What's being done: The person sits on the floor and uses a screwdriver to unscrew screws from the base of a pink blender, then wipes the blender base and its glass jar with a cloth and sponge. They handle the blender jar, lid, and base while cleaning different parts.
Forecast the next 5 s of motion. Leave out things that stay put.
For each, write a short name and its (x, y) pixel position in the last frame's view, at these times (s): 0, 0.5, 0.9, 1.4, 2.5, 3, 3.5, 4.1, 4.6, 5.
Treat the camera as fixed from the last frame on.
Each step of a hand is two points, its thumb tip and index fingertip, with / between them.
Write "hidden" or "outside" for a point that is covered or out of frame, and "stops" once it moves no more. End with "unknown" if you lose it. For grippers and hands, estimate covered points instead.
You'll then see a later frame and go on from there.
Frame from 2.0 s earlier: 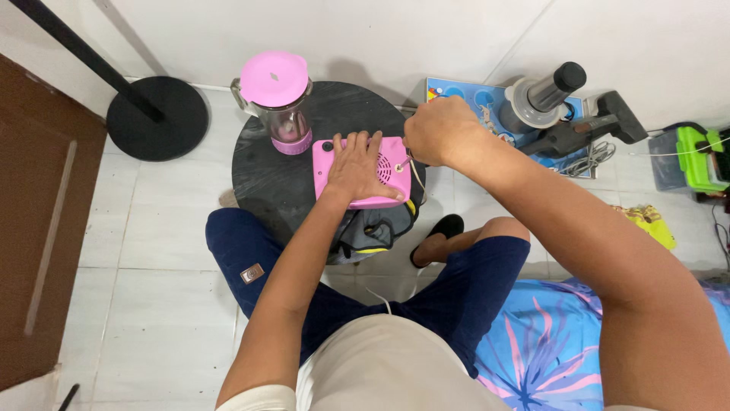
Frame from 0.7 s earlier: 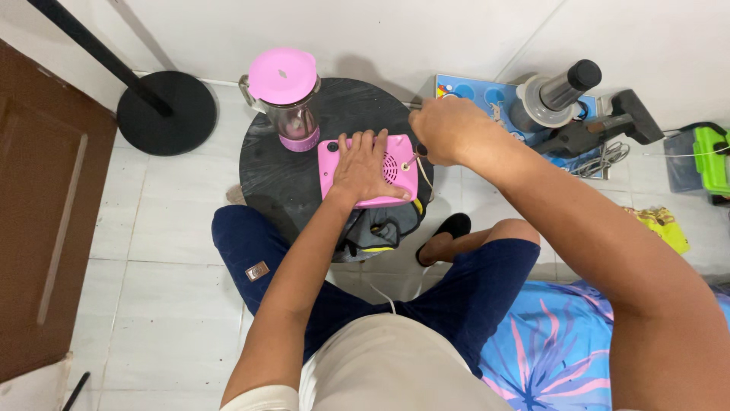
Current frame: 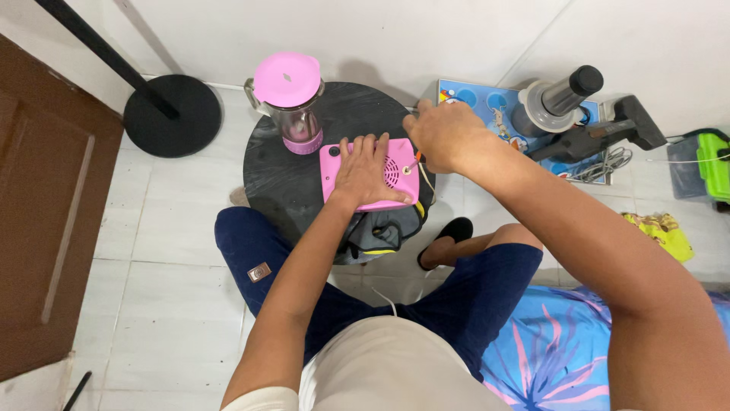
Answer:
pink blender base: (370, 174) (372, 172) (373, 172) (372, 174) (370, 174) (370, 173) (370, 174) (372, 175) (379, 184) (380, 190)
orange and black screwdriver: (421, 153) (425, 152) (425, 153) (423, 156) (425, 144) (420, 152) (421, 154) (422, 156) (432, 148) (449, 133)
left hand: (412, 208)/(383, 133) (414, 204)/(386, 130) (413, 205)/(386, 132) (412, 207)/(386, 133) (409, 205)/(382, 132) (409, 206)/(384, 131) (410, 206)/(382, 132) (413, 209)/(388, 132) (389, 193)/(368, 151) (389, 201)/(375, 157)
right hand: (429, 158)/(416, 132) (434, 157)/(442, 144) (438, 148)/(442, 143) (424, 160)/(438, 146) (417, 160)/(416, 117) (422, 159)/(441, 141) (418, 162)/(424, 131) (421, 158)/(440, 147) (426, 162)/(433, 140) (444, 131)/(464, 104)

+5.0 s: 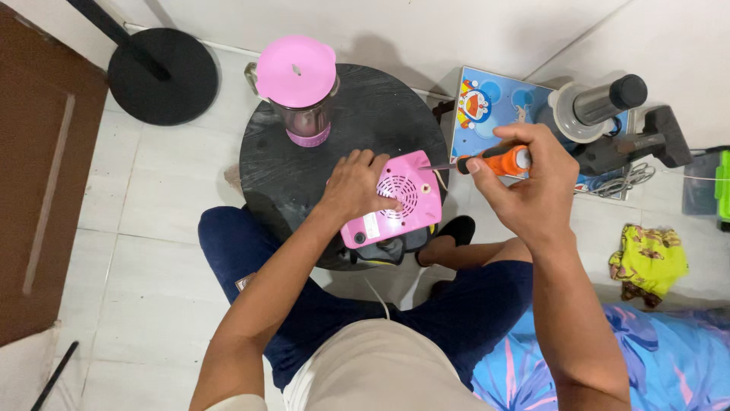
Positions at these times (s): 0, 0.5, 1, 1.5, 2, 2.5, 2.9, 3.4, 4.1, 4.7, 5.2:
orange and black screwdriver: (477, 164) (445, 172) (415, 140) (413, 147) (421, 131) (417, 142) (433, 138) (434, 144) stops
left hand: (397, 212)/(386, 162) (398, 219)/(391, 164) (402, 201)/(402, 149) (405, 199)/(400, 145) (432, 143)/(423, 125) (418, 192)/(392, 136) (421, 200)/(388, 142) stops
right hand: (472, 161)/(500, 136) (436, 180)/(458, 150) (404, 148)/(438, 133) (398, 131)/(441, 127) (419, 143)/(421, 112) (427, 140)/(423, 113) (436, 140)/(450, 119) (430, 137)/(450, 134) (449, 143)/(456, 137) (440, 150)/(453, 136) (428, 154)/(450, 130)

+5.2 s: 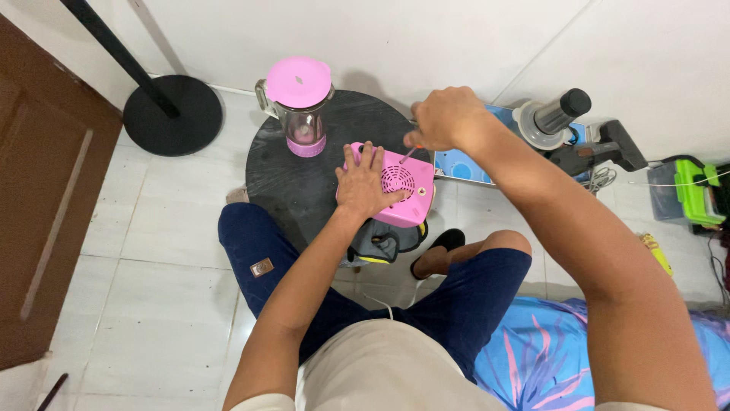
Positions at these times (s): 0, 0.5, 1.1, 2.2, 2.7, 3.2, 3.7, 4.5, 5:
orange and black screwdriver: (416, 144) (413, 142) (418, 141) (418, 146) (418, 140) (417, 144) (419, 141) (432, 180) (432, 186)
right hand: (412, 147)/(429, 128) (415, 142)/(433, 130) (424, 139)/(428, 122) (414, 142)/(435, 134) (428, 137)/(419, 115) (422, 139)/(433, 134) (427, 141)/(432, 130) (442, 186)/(444, 173) (441, 195)/(444, 179)

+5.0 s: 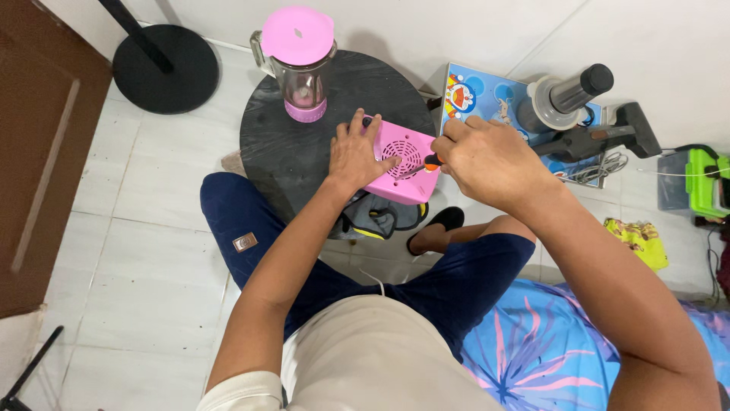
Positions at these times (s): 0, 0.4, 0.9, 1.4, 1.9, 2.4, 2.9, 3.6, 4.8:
orange and black screwdriver: (433, 162) (427, 169) (416, 175) stops
right hand: (442, 172)/(447, 155) (434, 177)/(437, 160) (420, 164)/(431, 163) (415, 163)/(418, 146) (418, 164)/(433, 161) (415, 166)/(416, 146) (410, 172)/(429, 158) (425, 160)/(423, 150) (410, 171)/(430, 163)

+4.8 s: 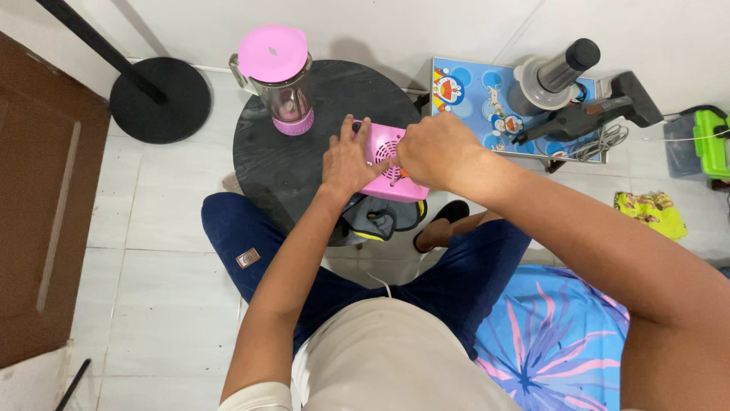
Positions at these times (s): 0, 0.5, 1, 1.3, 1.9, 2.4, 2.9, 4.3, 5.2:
right hand: (402, 170)/(421, 160) (415, 166)/(420, 154) (410, 169)/(415, 147) (405, 171)/(411, 146) (406, 169)/(414, 153) (407, 166)/(416, 151) (407, 171)/(409, 145) (410, 166)/(402, 145) (405, 175)/(408, 151)

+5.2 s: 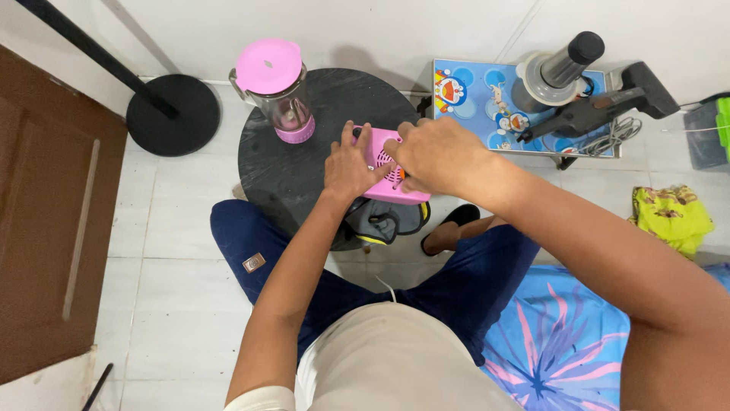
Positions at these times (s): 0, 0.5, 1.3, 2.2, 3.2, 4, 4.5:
pink blender base: (382, 163) (383, 163) (384, 163) (385, 158) (385, 158) (373, 172) (361, 175)
orange and black screwdriver: (405, 172) (407, 176) (407, 175) (428, 175) (440, 183) (421, 212) (433, 218)
left hand: (393, 170)/(367, 124) (391, 168)/(369, 123) (390, 162)/(369, 122) (392, 160)/(375, 116) (394, 163)/(380, 117) (360, 176)/(349, 147) (343, 179)/(333, 152)
right hand: (403, 179)/(405, 155) (406, 169)/(413, 160) (405, 173)/(409, 150) (433, 174)/(450, 164) (452, 183)/(469, 177) (427, 225)/(429, 210) (437, 229)/(440, 213)

